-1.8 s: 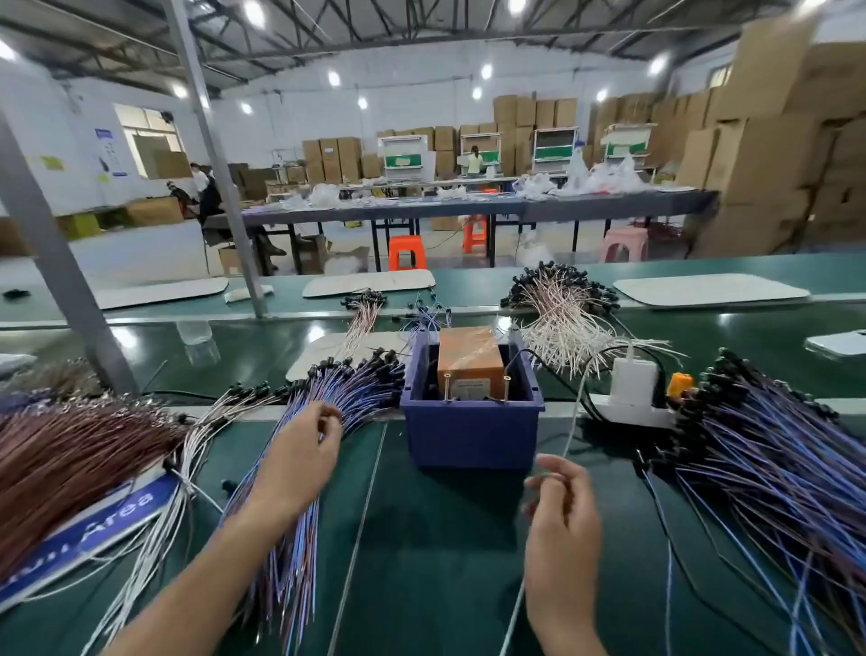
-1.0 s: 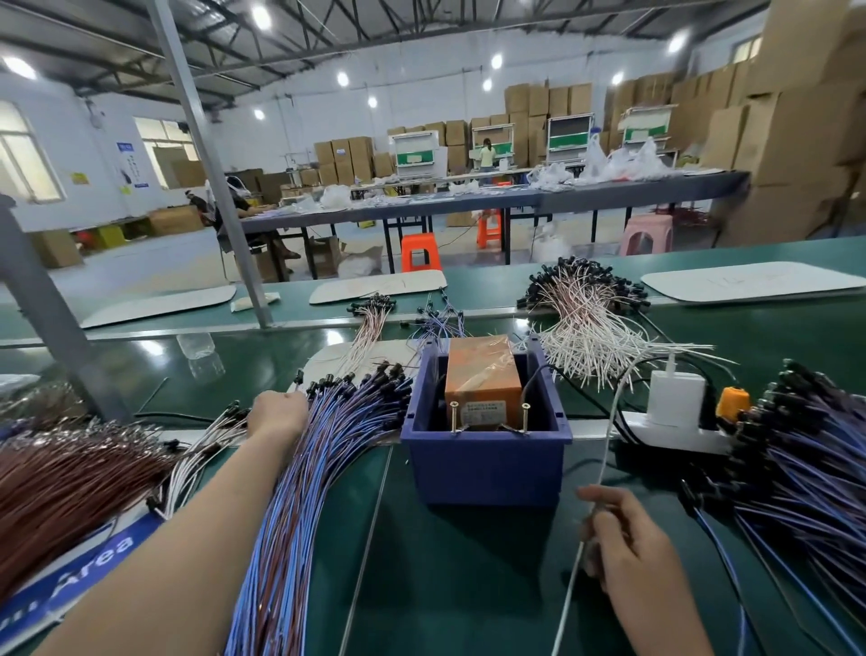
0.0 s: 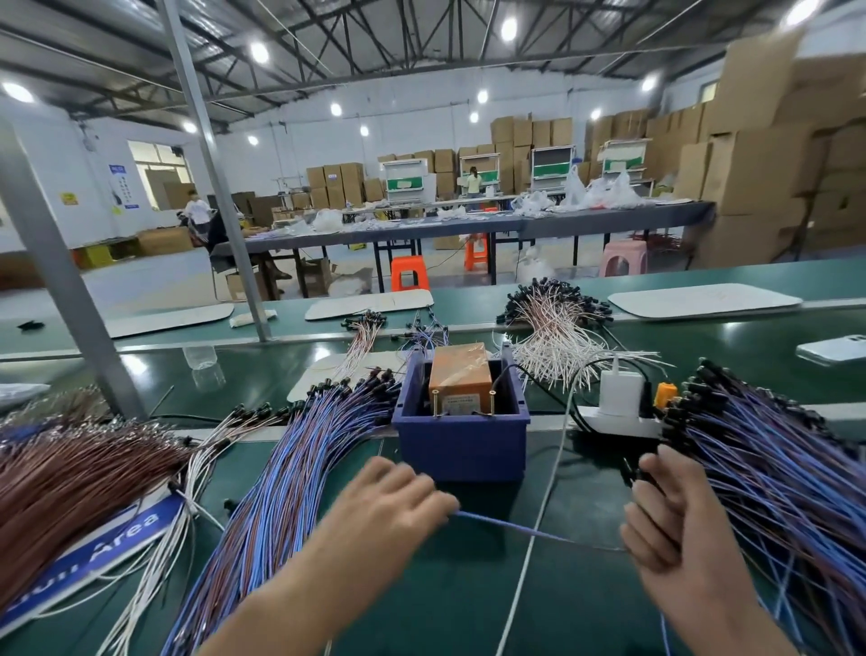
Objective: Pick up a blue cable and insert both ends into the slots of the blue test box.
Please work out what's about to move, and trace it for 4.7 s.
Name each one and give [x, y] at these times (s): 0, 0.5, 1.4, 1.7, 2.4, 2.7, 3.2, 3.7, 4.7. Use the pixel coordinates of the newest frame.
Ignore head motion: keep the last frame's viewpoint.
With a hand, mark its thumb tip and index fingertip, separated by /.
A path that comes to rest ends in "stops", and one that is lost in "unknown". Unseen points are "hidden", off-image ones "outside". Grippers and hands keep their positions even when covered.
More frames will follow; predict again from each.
blue and brown cable with indicator lamp: [501, 523] [501, 535] [478, 560] [469, 574] [463, 591] [463, 577] [465, 550] stops
left hand: [436, 523]/[453, 514] [504, 526]/[512, 513] [447, 481]/[466, 468] [448, 452]/[469, 459] [467, 469]/[478, 475] [438, 457]/[446, 454] [416, 438]/[416, 420] stops
right hand: [659, 450]/[638, 466] [474, 475]/[539, 416] [481, 478]/[477, 450] [445, 485]/[447, 481] [473, 450]/[462, 451] [498, 439]/[482, 443] [512, 435]/[512, 433] [502, 432]/[505, 433] [497, 435]/[500, 432]

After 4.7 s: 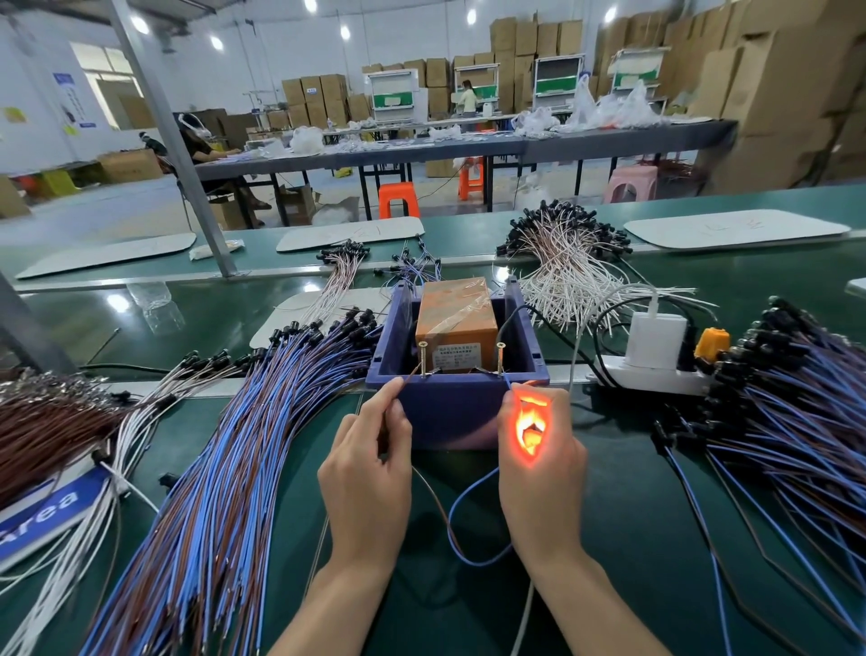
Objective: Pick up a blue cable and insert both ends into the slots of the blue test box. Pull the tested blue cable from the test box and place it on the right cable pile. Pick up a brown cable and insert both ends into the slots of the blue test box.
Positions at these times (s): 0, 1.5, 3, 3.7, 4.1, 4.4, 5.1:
blue and brown cable with indicator lamp: [463, 559] [601, 575] outside hidden hidden hidden hidden
left hand: [398, 407]/[400, 377] [487, 388]/[489, 360] outside [378, 415]/[378, 451] [285, 359]/[290, 362] [285, 356]/[283, 370] [259, 303]/[257, 309]
right hand: [505, 401]/[510, 398] [805, 275]/[746, 293] outside [464, 457]/[445, 461] [479, 448]/[460, 453] [510, 427]/[487, 422] [611, 421]/[584, 427]

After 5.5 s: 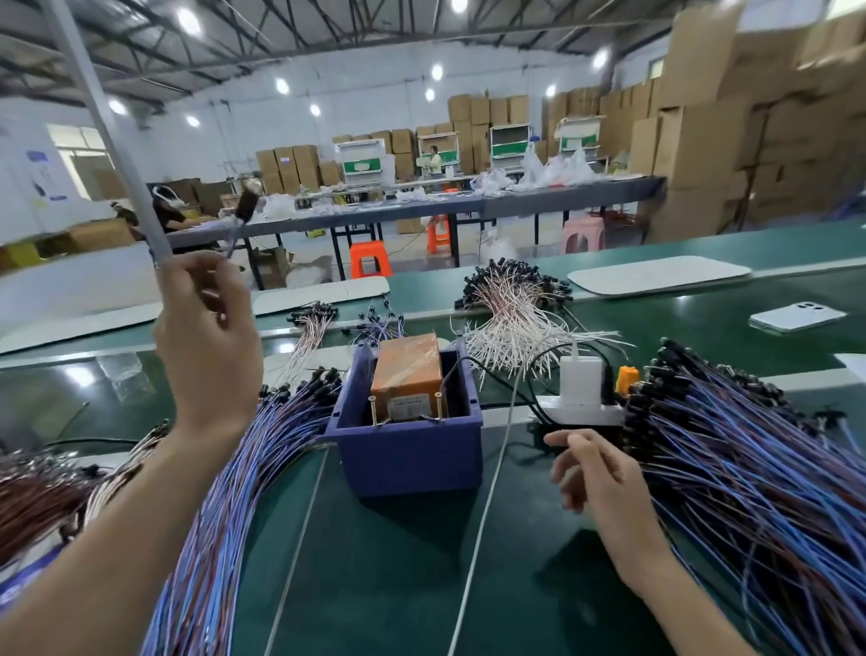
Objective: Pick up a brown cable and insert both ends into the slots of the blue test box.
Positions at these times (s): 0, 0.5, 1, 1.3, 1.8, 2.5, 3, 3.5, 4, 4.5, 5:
blue and brown cable with indicator lamp: [216, 325] [372, 564] [485, 528] [445, 494] [474, 559] [462, 610] [435, 550] [413, 513] [417, 524] [421, 531] [423, 533]
left hand: [225, 254]/[231, 258] [498, 523]/[498, 526] [480, 529]/[480, 530] [359, 477]/[361, 447] [481, 517]/[491, 494] [458, 506]/[465, 501] [351, 471]/[330, 424] [323, 461]/[340, 472] [329, 478]/[348, 475] [351, 456]/[365, 471] [350, 459]/[367, 474]
right hand: [570, 435]/[543, 446] [557, 429]/[517, 439] [597, 431]/[585, 438] [572, 442]/[553, 453] [465, 521]/[471, 431] [454, 507]/[452, 489] [502, 479]/[486, 431] [485, 443]/[476, 421] [474, 447]/[466, 435] [469, 447]/[463, 439] [463, 448]/[458, 438]

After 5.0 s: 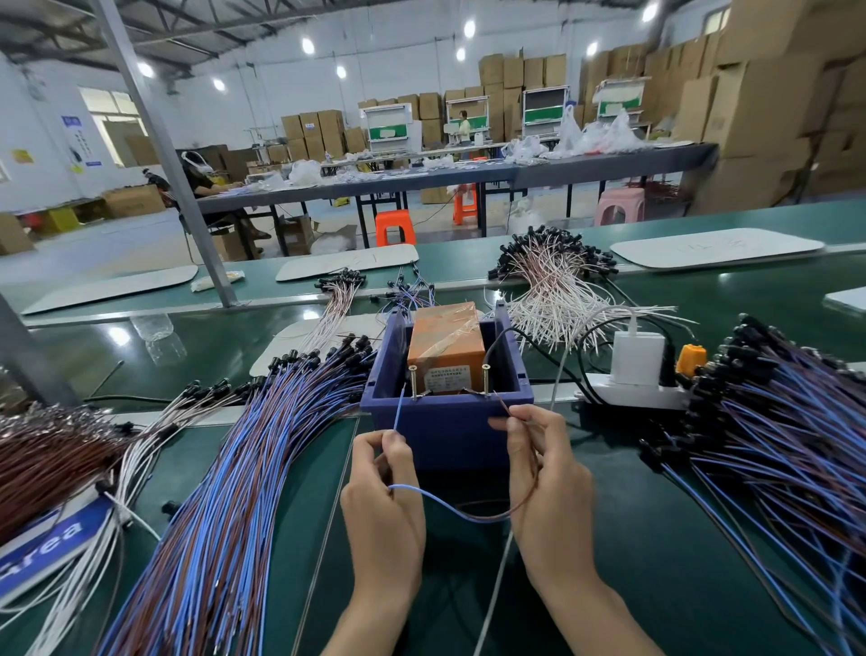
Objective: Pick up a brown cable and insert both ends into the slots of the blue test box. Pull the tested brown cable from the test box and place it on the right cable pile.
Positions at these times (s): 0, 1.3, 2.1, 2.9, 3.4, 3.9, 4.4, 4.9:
blue and brown cable with indicator lamp: [468, 517] [467, 520] [461, 525] [579, 547] hidden outside outside hidden
left hand: [390, 433]/[407, 449] [394, 434]/[409, 457] [377, 432]/[387, 429] [510, 465]/[499, 421] outside [781, 227]/[805, 269] [803, 478]/[756, 488] [416, 510]/[412, 481]
right hand: [513, 428]/[507, 417] [511, 429]/[507, 415] [517, 454]/[508, 419] [661, 399]/[670, 364] outside outside outside [486, 504]/[464, 484]

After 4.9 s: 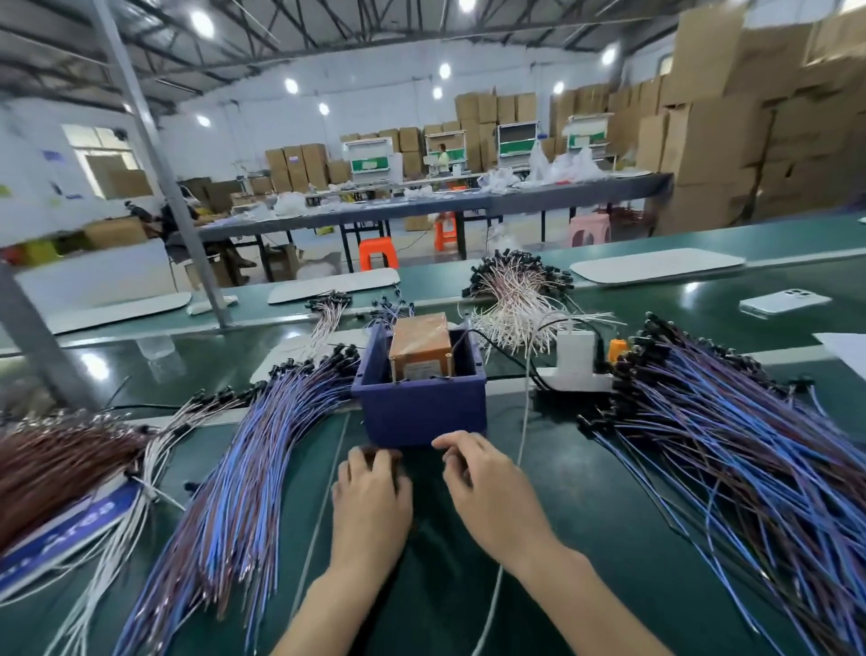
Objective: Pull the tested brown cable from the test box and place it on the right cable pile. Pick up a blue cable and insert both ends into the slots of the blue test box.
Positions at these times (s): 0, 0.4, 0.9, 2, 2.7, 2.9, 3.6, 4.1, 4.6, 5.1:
blue and brown cable with indicator lamp: hidden hidden hidden hidden [370, 360] [416, 444] [479, 451] [453, 522] stops
blue test box: [421, 387] [421, 387] [411, 383] [434, 379] stops
left hand: [396, 473]/[392, 453] [346, 446]/[333, 422] [336, 404]/[328, 389] [336, 396]/[333, 395] [375, 263]/[374, 262] [511, 416]/[502, 413] [446, 434]/[445, 435] [452, 423]/[454, 398] [466, 435]/[475, 410] [444, 424]/[452, 419]
right hand: [447, 456]/[431, 443] [450, 446]/[427, 444] [466, 434]/[445, 425] [486, 424]/[493, 388] [503, 398]/[475, 396] [542, 376]/[497, 380] [575, 374]/[554, 376] [474, 424]/[470, 383] [468, 440]/[453, 427] [474, 415]/[478, 430]

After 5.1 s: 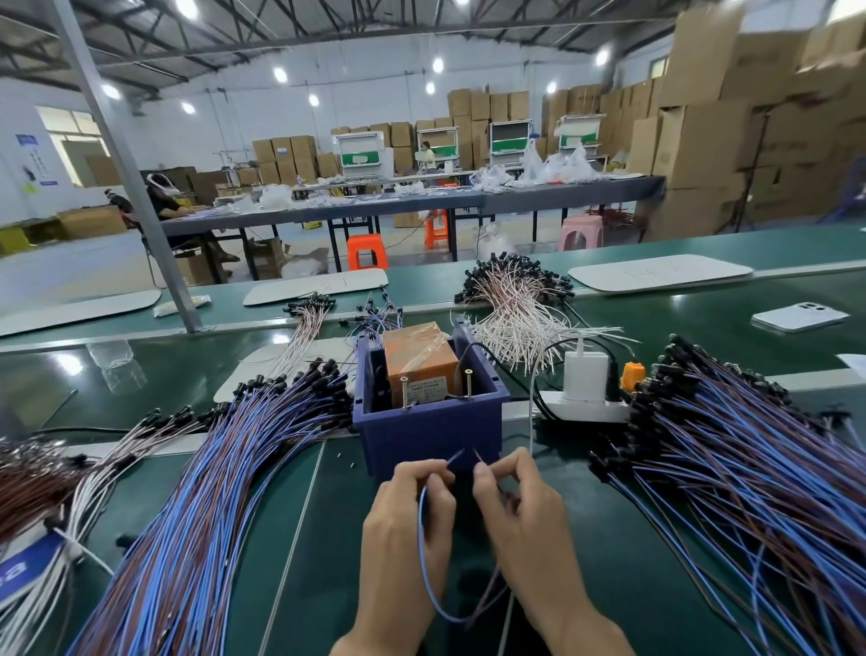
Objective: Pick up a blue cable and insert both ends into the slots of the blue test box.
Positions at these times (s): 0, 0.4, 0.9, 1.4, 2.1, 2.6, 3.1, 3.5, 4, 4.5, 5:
blue and brown cable with indicator lamp: [457, 618] [464, 593] [440, 546] [450, 590] [445, 577] [445, 579] [445, 579] [445, 580] [442, 579] [445, 597] [484, 615]
left hand: [440, 478]/[450, 472] [377, 470]/[382, 425] [335, 442]/[352, 438] [403, 447]/[412, 438] [394, 433]/[399, 445] [397, 436]/[400, 448] [400, 435]/[403, 448] [401, 436]/[403, 449] [387, 435]/[395, 447] [378, 449]/[388, 454] [355, 515]/[356, 492]
right hand: [477, 467]/[481, 483] [519, 453]/[501, 449] [493, 440]/[481, 434] [491, 440]/[477, 432] [503, 422]/[493, 410] [496, 421]/[489, 412] [495, 420]/[487, 411] [495, 420]/[486, 410] [498, 424]/[489, 415] [527, 456]/[545, 421] [602, 508]/[599, 474]

